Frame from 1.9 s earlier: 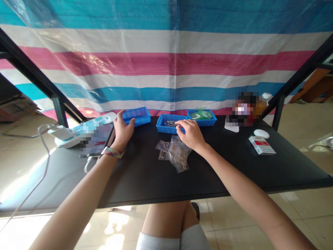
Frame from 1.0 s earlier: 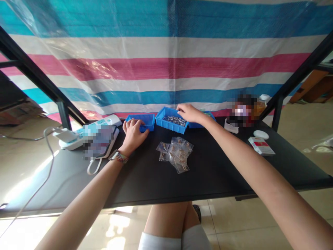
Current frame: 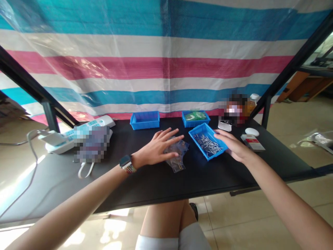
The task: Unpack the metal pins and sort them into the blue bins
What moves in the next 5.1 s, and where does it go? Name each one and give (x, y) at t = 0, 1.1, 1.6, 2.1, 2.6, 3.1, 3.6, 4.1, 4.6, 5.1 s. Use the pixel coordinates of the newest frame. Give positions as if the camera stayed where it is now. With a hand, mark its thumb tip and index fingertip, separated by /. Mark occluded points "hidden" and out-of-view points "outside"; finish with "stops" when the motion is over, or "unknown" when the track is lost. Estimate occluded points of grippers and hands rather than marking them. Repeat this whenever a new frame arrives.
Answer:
blue plastic bin: (208, 142) (180, 138) (178, 135) (180, 131) (180, 121) (173, 119) (171, 119) (168, 121) stops
loose metal pins: (208, 144) (181, 144) (187, 150) (181, 146) stops
left hand: (175, 154)/(181, 136) (181, 161)/(180, 161) (184, 171)/(183, 157) (186, 174)/(185, 155) (186, 179)/(186, 154) (184, 162)/(185, 148) (153, 130)/(152, 120) (149, 128)/(151, 124) (149, 127)/(155, 122) (149, 128)/(155, 121)
right hand: (213, 135)/(210, 132) (184, 138)/(176, 130) (184, 140)/(175, 133) (187, 137)/(176, 130) (182, 114)/(180, 111) (173, 113)/(172, 113) (172, 113)/(170, 114) (167, 123)/(166, 121) (166, 124)/(164, 126) (167, 125)/(164, 125)

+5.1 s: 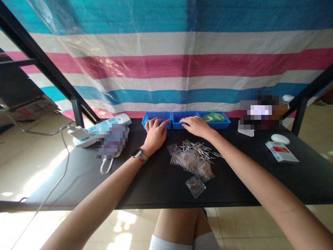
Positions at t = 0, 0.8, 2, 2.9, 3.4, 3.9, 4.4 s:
blue plastic bin: (215, 120) (215, 120) (216, 120) (242, 152) (243, 152) (225, 148) (221, 138)
bunch of green pin packets: (214, 117) (214, 117) (214, 118) (242, 149) (242, 150) (221, 148) (213, 154)
left hand: (165, 128)/(170, 121) (166, 128)/(170, 120) (167, 129)/(169, 120) (196, 183)/(207, 160) (202, 171)/(209, 159) (202, 170)/(208, 159) (202, 170)/(202, 156)
right hand: (182, 125)/(179, 125) (182, 125)/(178, 124) (220, 117)/(212, 115) (259, 153)/(249, 148) (255, 149)/(247, 147) (234, 145)/(225, 133) (224, 146)/(216, 131)

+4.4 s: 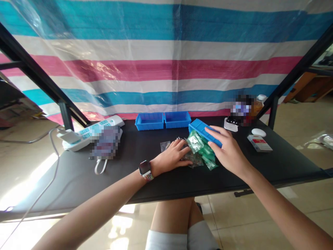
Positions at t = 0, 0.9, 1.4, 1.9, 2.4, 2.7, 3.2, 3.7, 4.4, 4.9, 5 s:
blue plastic bin: (206, 133) (214, 124) (206, 120) (202, 119) stops
bunch of clear pin packets: (190, 159) hidden hidden hidden hidden hidden hidden hidden (163, 154) (171, 160) (173, 162)
bunch of green pin packets: (202, 149) (199, 153) (199, 153) (199, 153) (199, 153) (196, 156) (189, 156) (187, 154) (176, 150) (187, 151) (183, 152)
left hand: (193, 164)/(192, 151) (192, 169)/(195, 147) (187, 166)/(201, 158) (189, 168)/(201, 159) (189, 165)/(198, 149) (186, 162)/(192, 140) (188, 159)/(186, 145) (182, 186)/(189, 157) (204, 175)/(201, 168) (185, 168)/(189, 149) (171, 170)/(177, 143)
right hand: (211, 141)/(203, 128) (223, 120)/(219, 115) (207, 116)/(205, 113) (205, 114)/(202, 112) (205, 112)/(203, 107) (205, 160)/(203, 137) (193, 167)/(191, 141) (192, 144)/(188, 129) (177, 145)/(171, 144) (198, 152)/(190, 136) (210, 173)/(200, 144)

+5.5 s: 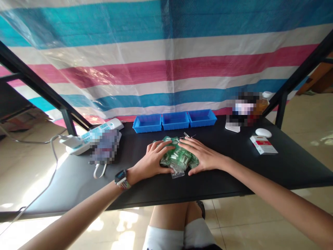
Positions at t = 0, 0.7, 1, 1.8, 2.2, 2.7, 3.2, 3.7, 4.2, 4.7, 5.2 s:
bunch of clear pin packets: (178, 169) (174, 161) (172, 156) (169, 154) (169, 158) (170, 156) (177, 157) (174, 158) (170, 160) (177, 162) (182, 160)
bunch of green pin packets: (180, 156) (176, 149) (176, 143) (174, 153) (174, 151) (177, 151) (174, 150) (169, 151) (178, 157) (180, 159) (182, 156)
left hand: (174, 172)/(176, 148) (176, 156)/(175, 150) (173, 143)/(170, 147) (166, 138)/(159, 145) (164, 146)/(157, 143) (163, 186)/(171, 160) (179, 183)/(187, 160) (192, 180)/(193, 154) (169, 171)/(174, 143) (180, 165)/(174, 146) (184, 161)/(174, 145)
right hand: (189, 176)/(179, 144) (179, 154)/(179, 151) (178, 143)/(180, 147) (170, 140)/(176, 145) (173, 145)/(176, 138) (184, 142)/(183, 137) (177, 147)/(171, 141) (178, 148)/(173, 142) (178, 144)/(173, 137) (178, 146)/(173, 144) (179, 144)/(177, 145)

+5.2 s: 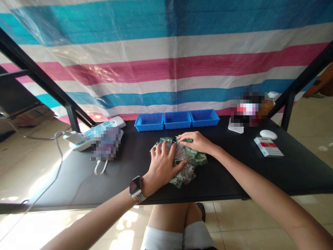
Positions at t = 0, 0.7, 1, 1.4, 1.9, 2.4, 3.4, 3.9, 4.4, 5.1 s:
bunch of clear pin packets: (183, 160) (187, 166) stops
small clear pin packet: hidden hidden hidden hidden (173, 142) (178, 135) (181, 132) (149, 123) stops
small clear pin packet: hidden hidden hidden hidden hidden hidden hidden (179, 150) (177, 149) (184, 130)
left hand: (185, 161)/(175, 145) (189, 160)/(177, 144) (188, 159)/(176, 140) (175, 147)/(175, 142) (176, 147)/(177, 143) (176, 132)/(173, 132) (179, 133)/(179, 129) (148, 113)/(142, 108) (166, 131)/(169, 129) (175, 136)/(179, 126)
right hand: (180, 144)/(178, 145) (186, 137)/(181, 138) (188, 134)/(182, 134) (184, 139)/(177, 140) (186, 138)/(179, 138) (185, 134)/(182, 134) (189, 132)/(186, 125) (190, 137)/(188, 137) (182, 150)/(178, 149) (189, 131)/(189, 130)

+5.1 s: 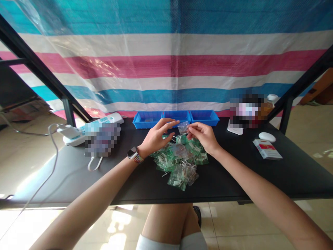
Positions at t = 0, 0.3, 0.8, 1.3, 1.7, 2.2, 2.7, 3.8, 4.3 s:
small clear pin packet: (183, 128) (182, 129) (156, 116) hidden hidden hidden hidden hidden hidden
small clear pin packet: hidden hidden hidden (176, 150) (180, 139) (176, 128) hidden hidden hidden
small clear pin packet: hidden hidden hidden hidden hidden hidden (178, 151) (181, 134) (159, 114)
left hand: (174, 134)/(178, 124) (177, 136)/(179, 132) (155, 112)/(154, 118) (147, 112)/(144, 117) (172, 132)/(176, 123) (172, 127)/(171, 129) (148, 111)/(141, 118) (176, 139)/(181, 137) (158, 116)/(156, 114)
right hand: (188, 128)/(188, 129) (187, 130)/(185, 123) (186, 137)/(183, 137) (180, 151)/(177, 149) (184, 134)/(182, 134) (185, 133)/(182, 132) (182, 154)/(179, 150) (184, 134)/(182, 130) (181, 152)/(178, 148)

